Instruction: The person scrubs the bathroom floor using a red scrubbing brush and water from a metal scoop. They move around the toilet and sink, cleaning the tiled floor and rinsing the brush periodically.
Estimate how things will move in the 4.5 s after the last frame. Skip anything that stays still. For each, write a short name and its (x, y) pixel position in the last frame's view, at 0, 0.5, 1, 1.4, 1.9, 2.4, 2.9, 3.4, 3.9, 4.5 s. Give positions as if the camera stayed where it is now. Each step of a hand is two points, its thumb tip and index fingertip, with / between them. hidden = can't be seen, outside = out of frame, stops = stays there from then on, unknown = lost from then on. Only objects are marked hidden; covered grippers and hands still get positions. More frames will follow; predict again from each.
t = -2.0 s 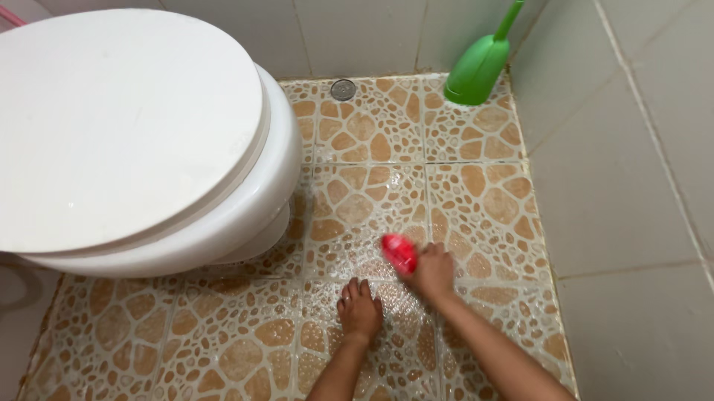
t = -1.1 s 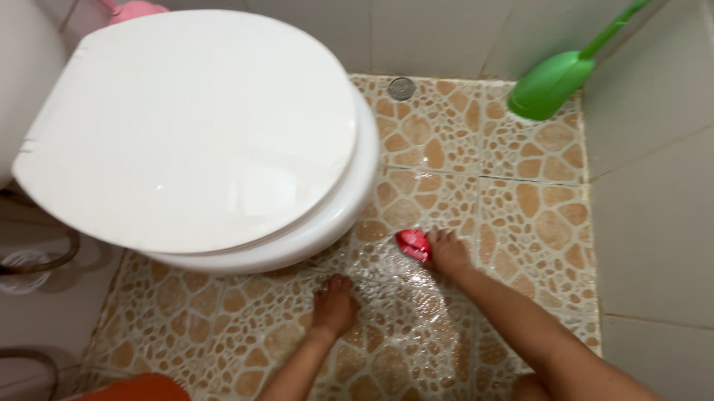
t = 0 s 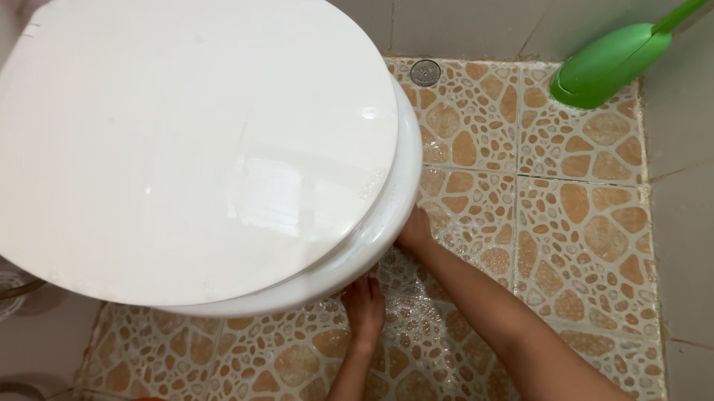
red scrubbing brush: (380, 273) (381, 281) (395, 253) (414, 175) (596, 181) (484, 212) (486, 339) (525, 221) (527, 243) (558, 290)
left hand: (372, 277)/(364, 269) (359, 273)/(351, 264) (396, 250)/(389, 242) (444, 275)/(440, 251) (451, 259)/(469, 230) (458, 248)/(467, 215) (458, 254)/(469, 223) (450, 262)/(457, 227) (457, 265)/(464, 231) (464, 259)/(473, 228)
right hand: (386, 226)/(391, 214) (383, 302)/(378, 272) (393, 269)/(396, 246) (402, 194)/(411, 174) (570, 196)/(617, 172) (486, 233)/(484, 208) (495, 365)/(482, 324) (528, 227)/(534, 218) (541, 256)/(534, 265) (550, 320)/(566, 302)

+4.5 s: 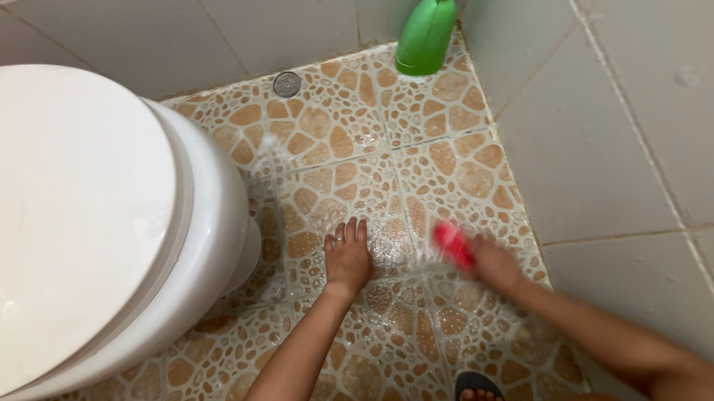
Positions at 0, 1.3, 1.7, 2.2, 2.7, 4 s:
red scrubbing brush: (454, 245) (505, 214) (501, 166) (406, 133) (474, 82) (283, 125)
left hand: (361, 252)/(360, 221) (389, 223)/(383, 187) (404, 190)/(398, 163) (407, 124)/(393, 105) (376, 121)/(369, 92) (360, 108)/(347, 72)
right hand: (455, 274)/(465, 252) (492, 230)/(526, 209) (491, 185)/(523, 159) (406, 149)/(415, 135) (464, 104)/(491, 70) (291, 144)/(280, 115)

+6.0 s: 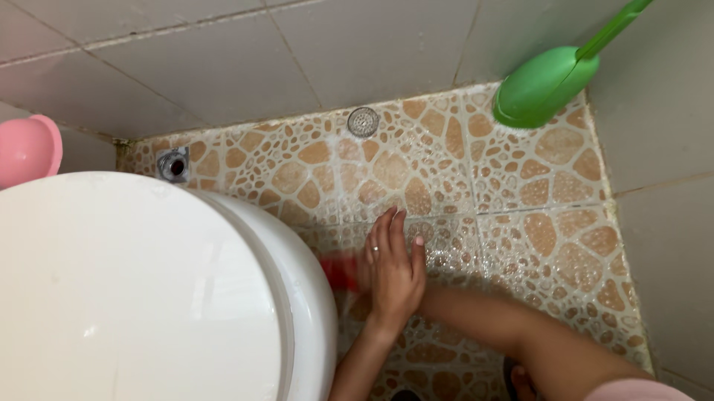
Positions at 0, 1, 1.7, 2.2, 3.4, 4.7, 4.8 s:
red scrubbing brush: (344, 273) (388, 229) (572, 212) (461, 197) (461, 146) (579, 165) (585, 154)
green toilet brush in holder: (558, 78) (558, 78) (558, 78) (558, 78) (468, 76) (602, 21) (610, 24)
left hand: (415, 238)/(399, 213) (398, 252)/(384, 232) (457, 237)/(441, 208) (578, 134)/(570, 92) (510, 40)/(490, 39) outside outside
right hand: (349, 297)/(338, 266) (397, 245)/(376, 219) (570, 238)/(571, 194) (476, 219)/(482, 192) (469, 148)/(483, 128) (565, 187)/(603, 152) (566, 174)/(604, 141)

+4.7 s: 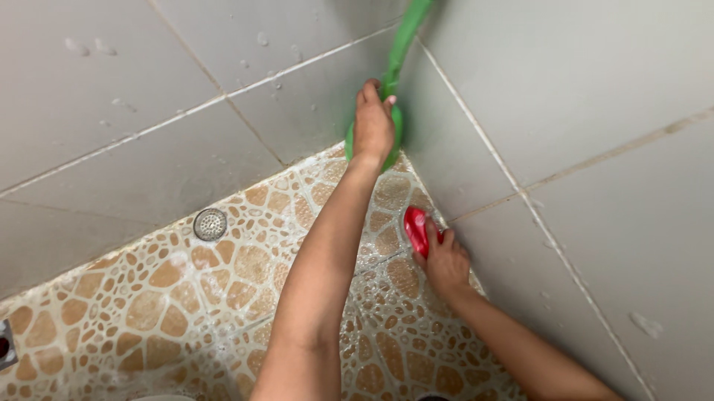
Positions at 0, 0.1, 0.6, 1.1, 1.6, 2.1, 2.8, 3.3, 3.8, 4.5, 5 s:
red scrubbing brush: (418, 232) (420, 221) (329, 317) (347, 326) (337, 255) (332, 299) (323, 279) (325, 388) (313, 364) (259, 356) (256, 286)
green toilet brush in holder: (382, 118) (387, 121) (376, 168) stops
left hand: (389, 96)/(374, 80) (390, 104)/(370, 81) (308, 182)/(288, 160) (286, 246)/(268, 229) (281, 320)/(268, 304) (291, 296)/(292, 271) outside outside/(169, 396) outside outside outside
right hand: (414, 254)/(431, 216) (412, 242)/(429, 207) (335, 318)/(327, 289) (361, 320)/(352, 307) (341, 281)/(337, 244) (331, 320)/(328, 286) (330, 307)/(323, 263) (347, 400)/(316, 377) (333, 365)/(301, 349) (247, 369)/(225, 343) (277, 296)/(259, 266)

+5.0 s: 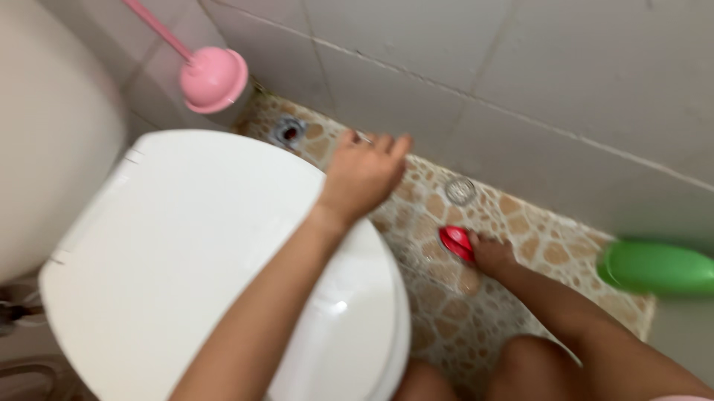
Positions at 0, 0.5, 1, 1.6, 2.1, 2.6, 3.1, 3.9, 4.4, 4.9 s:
red scrubbing brush: (457, 243) (438, 249) (379, 194) (371, 184) (297, 200) (328, 170) (411, 180) (292, 110) (261, 118) (251, 129)
left hand: (401, 164)/(404, 143) (374, 167)/(378, 138) (355, 181)/(354, 139) (313, 153)/(318, 119) (325, 169)/(323, 141) (308, 175)/(303, 147) (290, 139)/(290, 115) (246, 94)/(239, 71) (236, 68)/(226, 37) (209, 68)/(196, 39)
right hand: (465, 266)/(473, 233) (446, 270)/(443, 236) (374, 213)/(373, 184) (377, 202)/(374, 169) (323, 227)/(313, 202) (346, 203)/(345, 182) (413, 201)/(419, 167) (300, 134)/(302, 117) (274, 137)/(275, 126) (276, 118)/(278, 98)

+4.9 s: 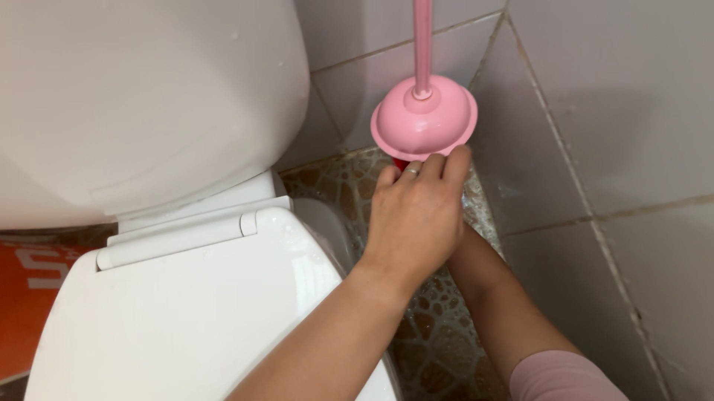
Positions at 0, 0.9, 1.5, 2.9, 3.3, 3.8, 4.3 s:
red scrubbing brush: (402, 166) (461, 252) (404, 306) (394, 332) (413, 257) (408, 317) (432, 358)
left hand: (444, 193)/(459, 157) (406, 204)/(409, 169) (414, 210)/(417, 174) (418, 195)/(414, 165) (415, 201)/(414, 162) (417, 203)/(416, 156) (419, 196)/(421, 152)
right hand: (432, 175)/(450, 157) (449, 267)/(477, 237) (417, 319)/(419, 283) (395, 347)/(398, 307) (410, 258)/(422, 238) (419, 334)/(425, 297) (435, 379)/(440, 335)

